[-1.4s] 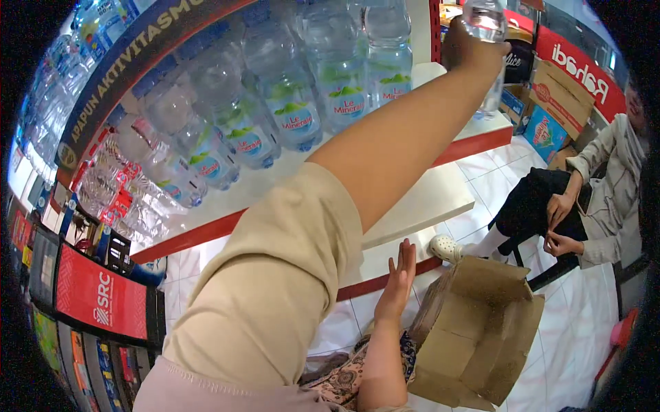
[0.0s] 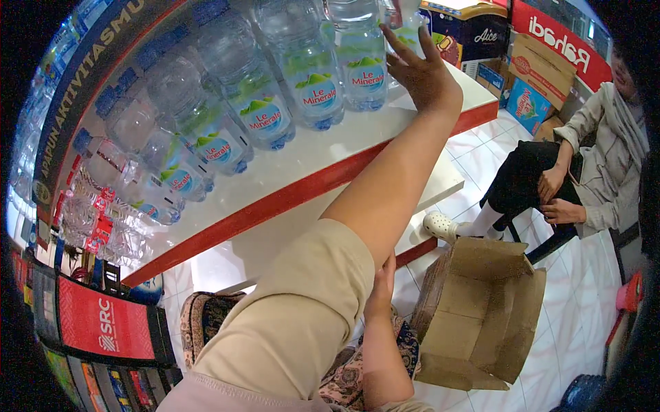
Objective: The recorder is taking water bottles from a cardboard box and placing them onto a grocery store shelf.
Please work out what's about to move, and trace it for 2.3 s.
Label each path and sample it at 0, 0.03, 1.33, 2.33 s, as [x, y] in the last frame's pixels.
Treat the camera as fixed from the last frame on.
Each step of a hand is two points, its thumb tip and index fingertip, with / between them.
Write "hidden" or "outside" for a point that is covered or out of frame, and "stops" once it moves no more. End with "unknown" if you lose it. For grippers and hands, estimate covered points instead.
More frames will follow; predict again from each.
clear Le Minerale water bottle: [404, 31] [402, 31] [391, 27] [373, 56]
left hand: [427, 62]/[418, 27] [429, 66]/[418, 30] [423, 71]/[401, 25] [478, 284]/[485, 214]
right hand: [379, 265]/[388, 237] [378, 264]/[387, 237] [370, 262]/[381, 234] [369, 251]/[372, 235]

